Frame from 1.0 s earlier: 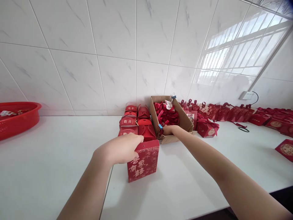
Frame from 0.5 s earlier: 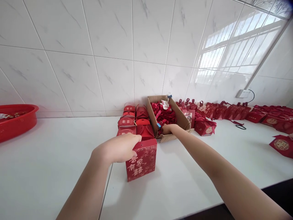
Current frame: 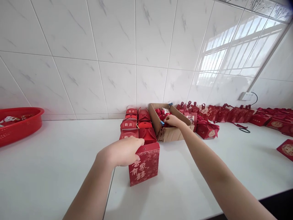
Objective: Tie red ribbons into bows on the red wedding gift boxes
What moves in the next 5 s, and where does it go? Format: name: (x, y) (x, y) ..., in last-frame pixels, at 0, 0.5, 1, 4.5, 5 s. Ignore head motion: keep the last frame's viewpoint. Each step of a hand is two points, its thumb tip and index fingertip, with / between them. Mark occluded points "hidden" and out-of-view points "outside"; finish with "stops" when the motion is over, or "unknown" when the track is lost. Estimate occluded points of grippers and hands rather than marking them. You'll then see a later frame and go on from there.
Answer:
red ribbon strap with flower-shaped end: (165, 119) (170, 107) (172, 105) (136, 176) (133, 175)
left hand: (134, 159)/(134, 155) (137, 155)/(136, 154) (166, 119)/(162, 120) (136, 166)/(134, 171) (135, 166)/(135, 171)
right hand: (163, 116)/(163, 115) (169, 110)/(169, 113) (173, 109)/(171, 110) (161, 136)/(157, 132) (149, 155)/(150, 153)

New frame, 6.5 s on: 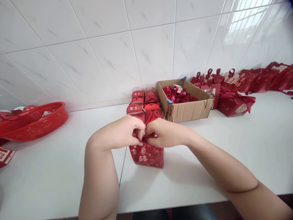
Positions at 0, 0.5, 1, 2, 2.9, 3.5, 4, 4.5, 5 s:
red gift bag with gold characters: (148, 153) (149, 157) (148, 158) (150, 151) (140, 159) stops
red ribbon strap with flower-shaped end: (141, 139) (141, 141) (141, 140) (142, 138) (153, 171) (152, 172) (147, 169) (142, 173) (131, 173)
left hand: (138, 141)/(136, 143) (139, 140)/(136, 143) (139, 139)/(135, 142) (135, 132)/(136, 136) (145, 142)/(144, 138) (146, 140)/(142, 133) (141, 145)/(138, 142) (142, 157)/(142, 152) (140, 154)/(141, 152)
right hand: (153, 140)/(154, 144) (154, 139)/(161, 136) (154, 138)/(158, 139) (154, 139)/(163, 140) (152, 137)/(149, 137) (158, 128)/(149, 132) (156, 137)/(151, 137) (150, 146)/(149, 148) (145, 145)/(147, 150)

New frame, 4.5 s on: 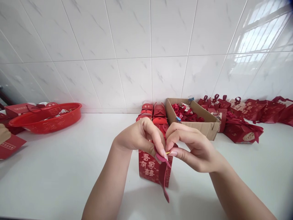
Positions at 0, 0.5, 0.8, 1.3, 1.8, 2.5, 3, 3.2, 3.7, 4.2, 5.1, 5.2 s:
red gift bag with gold characters: (154, 166) (154, 166) (154, 166) (154, 166) (154, 166) (154, 166) (154, 166) (154, 166) (156, 163) (157, 162) (157, 160) (156, 158)
red ribbon strap with flower-shaped end: (163, 175) (152, 174) (156, 165) (160, 157) (157, 141) (157, 137) (158, 136) (157, 136) (150, 131) (151, 137) (150, 143) (150, 140)
left hand: (162, 162)/(165, 157) (160, 159)/(162, 157) (156, 159)/(159, 156) (161, 153)/(163, 144) (169, 129)/(167, 136) (169, 129)/(165, 133) (169, 128)/(161, 132) (169, 128)/(161, 131) (156, 132)/(149, 134) (155, 139)/(149, 143) (153, 146)/(149, 148) (153, 141)/(149, 143)
right hand: (169, 153)/(168, 155) (164, 152)/(164, 157) (166, 150)/(162, 149) (165, 146)/(165, 148) (171, 133)/(172, 135) (171, 129)/(171, 132) (172, 131)/(172, 134) (171, 130)/(172, 133) (164, 165)/(163, 151) (169, 150)/(162, 150) (160, 152)/(158, 149) (160, 149)/(157, 142)

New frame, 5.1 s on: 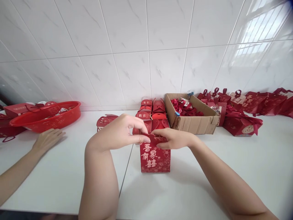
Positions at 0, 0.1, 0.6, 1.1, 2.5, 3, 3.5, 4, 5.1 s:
red gift bag with gold characters: (155, 154) (154, 152) (157, 143) (159, 144) (164, 144) (165, 147) (152, 152) (159, 152) (164, 154)
red ribbon strap with flower-shaped end: (147, 138) (147, 135) (147, 127) (150, 124) (156, 125) (143, 115) (149, 133) (154, 135) (153, 139)
left hand: (150, 141)/(146, 143) (150, 136)/(146, 138) (151, 131)/(153, 134) (155, 127)/(150, 128) (157, 132)/(156, 116) (131, 109)/(129, 112) (144, 121)/(155, 115) (159, 133)/(164, 133) (157, 138)/(166, 141)
right hand: (158, 147)/(157, 144) (158, 144)/(155, 137) (159, 129)/(156, 130) (165, 131)/(159, 131) (166, 126)/(176, 133) (164, 125)/(176, 130) (160, 150)/(163, 157) (165, 149)/(169, 152) (165, 147)/(167, 148)

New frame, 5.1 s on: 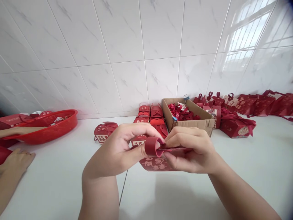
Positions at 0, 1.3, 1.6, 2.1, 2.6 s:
red gift bag with gold characters: (163, 160) (170, 146) (170, 147) (170, 146) (172, 148)
red ribbon strap with flower-shaped end: (152, 146) (150, 155) (149, 156) (149, 153) (153, 151)
left hand: (156, 144)/(165, 147) (161, 146)/(168, 153) (160, 148)/(166, 153) (159, 144)/(162, 151) (156, 148)/(168, 145)
right hand: (164, 153)/(166, 154) (166, 147)/(166, 146) (165, 149)/(165, 147) (163, 147)/(169, 148) (165, 145)/(170, 149)

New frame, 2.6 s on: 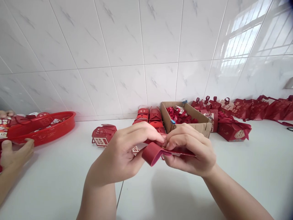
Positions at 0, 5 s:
red gift bag with gold characters: (170, 150) (218, 129)
red ribbon strap with flower-shaped end: (152, 153) (192, 116)
small red gift box with cream label: (103, 135) (111, 136)
left hand: (155, 150)/(167, 147) (109, 127)/(102, 129)
right hand: (163, 147)/(169, 152) (192, 117)/(186, 116)

